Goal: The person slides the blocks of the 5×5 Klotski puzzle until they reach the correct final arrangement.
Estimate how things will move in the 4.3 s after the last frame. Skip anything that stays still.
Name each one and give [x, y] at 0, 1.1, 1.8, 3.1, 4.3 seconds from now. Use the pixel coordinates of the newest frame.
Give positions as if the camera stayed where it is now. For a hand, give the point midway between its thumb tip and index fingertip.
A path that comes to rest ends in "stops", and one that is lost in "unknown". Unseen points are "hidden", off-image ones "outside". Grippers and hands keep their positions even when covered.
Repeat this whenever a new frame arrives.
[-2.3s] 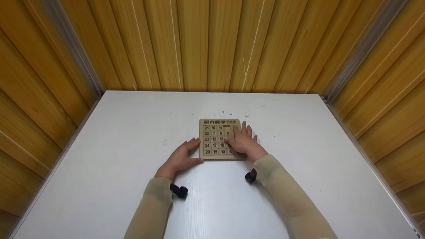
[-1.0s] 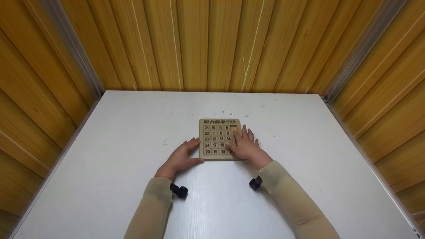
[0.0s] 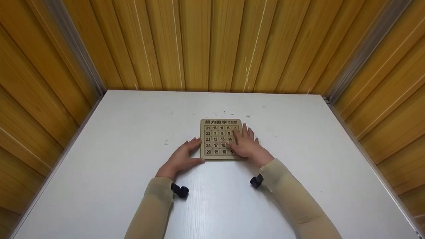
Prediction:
right hand: [235, 137] [236, 142] [238, 153] [240, 158] unknown

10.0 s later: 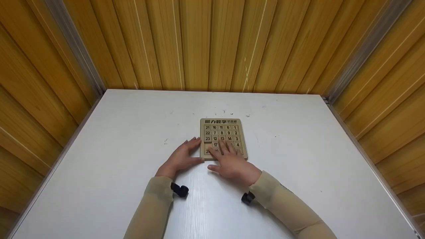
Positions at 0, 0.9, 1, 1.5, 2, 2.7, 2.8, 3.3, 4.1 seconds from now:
right hand: [211, 158] [210, 148] stops

